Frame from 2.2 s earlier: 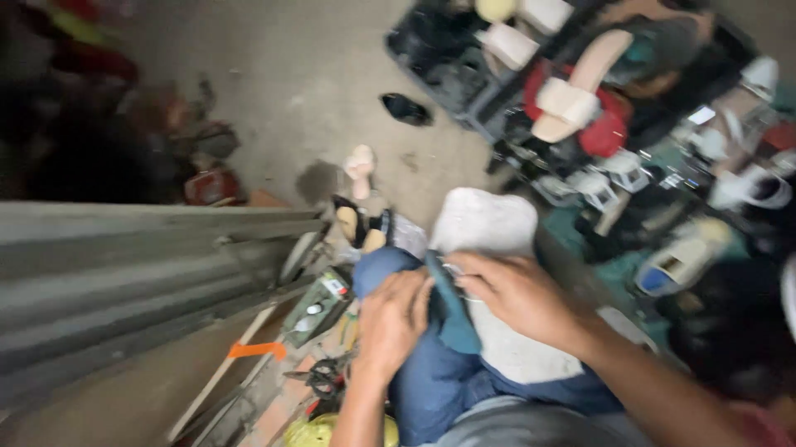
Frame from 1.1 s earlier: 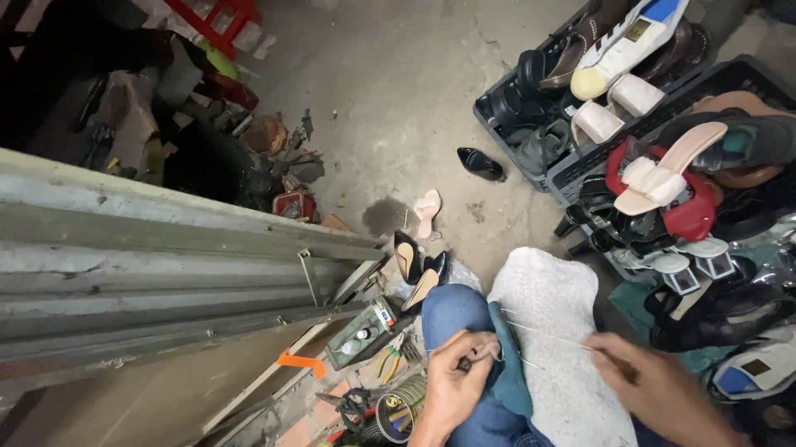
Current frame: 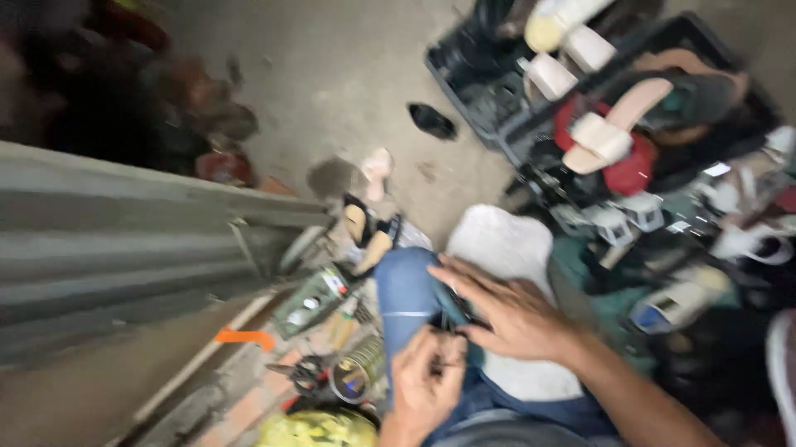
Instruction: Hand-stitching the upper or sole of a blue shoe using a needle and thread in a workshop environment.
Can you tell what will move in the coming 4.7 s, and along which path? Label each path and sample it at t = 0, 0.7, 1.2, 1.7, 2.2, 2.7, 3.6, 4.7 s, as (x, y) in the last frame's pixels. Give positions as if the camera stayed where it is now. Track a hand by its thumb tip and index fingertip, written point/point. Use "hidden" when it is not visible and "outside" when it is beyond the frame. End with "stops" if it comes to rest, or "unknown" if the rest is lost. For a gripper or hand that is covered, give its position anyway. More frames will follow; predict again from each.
teal blue shoe: (453, 308) (487, 309) (488, 308) (491, 308) (482, 309) (482, 314) (469, 310) (483, 293)
stitching awl needle: (438, 360) (449, 327) (454, 331) (460, 320) (418, 353) outside (438, 332) (495, 346)
white thread: (410, 314) (462, 303) (422, 314) (467, 289) (459, 314) (381, 363) (464, 305) (411, 334)
left hand: (458, 344)/(451, 360) (463, 306)/(463, 308) (476, 322)/(472, 331) (469, 297)/(468, 303) (435, 367)/(430, 374) (237, 444)/(226, 426) (456, 323)/(467, 307) (489, 325)/(501, 300)
right hand: (464, 330)/(433, 269) (496, 329)/(482, 261) (498, 328)/(485, 262) (499, 328)/(488, 260) (496, 329)/(480, 264) (540, 290)/(572, 309) (500, 296)/(493, 291) (515, 309)/(541, 321)

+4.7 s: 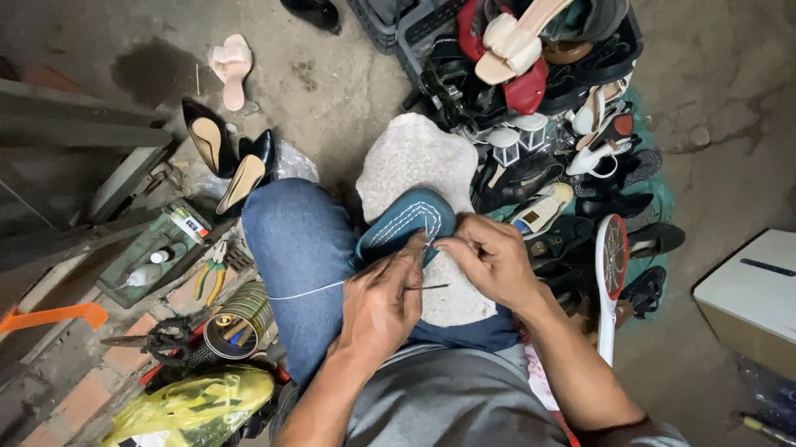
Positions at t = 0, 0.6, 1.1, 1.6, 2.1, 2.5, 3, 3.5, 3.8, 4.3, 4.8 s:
teal blue shoe: (407, 231) (414, 234) (416, 234) (414, 237) (402, 237) (396, 259) (396, 266) (405, 260) (408, 255) (375, 265) (381, 260)
stitching awl needle: (420, 288) hidden hidden hidden hidden hidden (385, 248) (397, 243) (399, 234) (355, 273) (323, 280)
white thread: (317, 289) (304, 292) (306, 290) (288, 298) (336, 278) (372, 262) (417, 244) (417, 227) (418, 216) (383, 233) (360, 254)
left hand: (411, 266)/(424, 236) (393, 277)/(405, 242) (402, 273)/(416, 242) (384, 274)/(410, 236) (386, 252)/(404, 238) (373, 256)/(401, 246) (374, 260)/(385, 249) (389, 252)/(390, 257) (391, 243)/(389, 253) (360, 250)/(337, 272) (345, 276)/(317, 310)
right hand: (440, 244)/(465, 254) (443, 236)/(460, 241) (444, 235)/(459, 238) (433, 242)/(451, 242) (413, 239)/(424, 228) (434, 242)/(435, 235) (446, 252)/(431, 249) (430, 235)/(413, 221) (436, 232)/(419, 216) (414, 238)/(393, 201) (447, 263)/(424, 261)

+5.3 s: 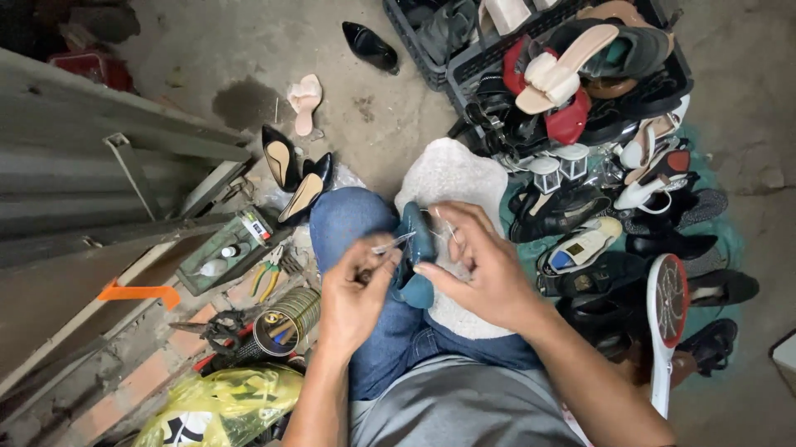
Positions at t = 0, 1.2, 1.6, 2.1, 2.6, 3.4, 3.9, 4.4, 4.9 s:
teal blue shoe: (415, 255) (424, 248) (424, 253) (427, 250) (431, 245) (430, 238) (431, 242) (436, 243) (482, 296)
stitching awl needle: (378, 256) hidden (252, 332) (407, 289) (419, 285) (417, 289) (424, 309) (427, 313) (450, 363)
white thread: (398, 241) (338, 275) (371, 269) (342, 285) (343, 287) (345, 286) (427, 282) (431, 292) (469, 319)
left hand: (398, 254)/(392, 252) (222, 344)/(226, 354) (266, 326)/(242, 305) (415, 265)/(427, 253) (427, 266)/(441, 248) (430, 275)/(441, 249) (441, 295)/(434, 285) (439, 303)/(430, 311) (489, 348)/(487, 357)
right hand: (423, 268)/(437, 212) (443, 256)/(465, 251) (525, 205)/(548, 223) (463, 248)/(457, 224) (490, 228)/(472, 207) (448, 262)/(485, 267) (449, 264)/(486, 273) (458, 270)/(474, 266) (504, 299)/(480, 264)

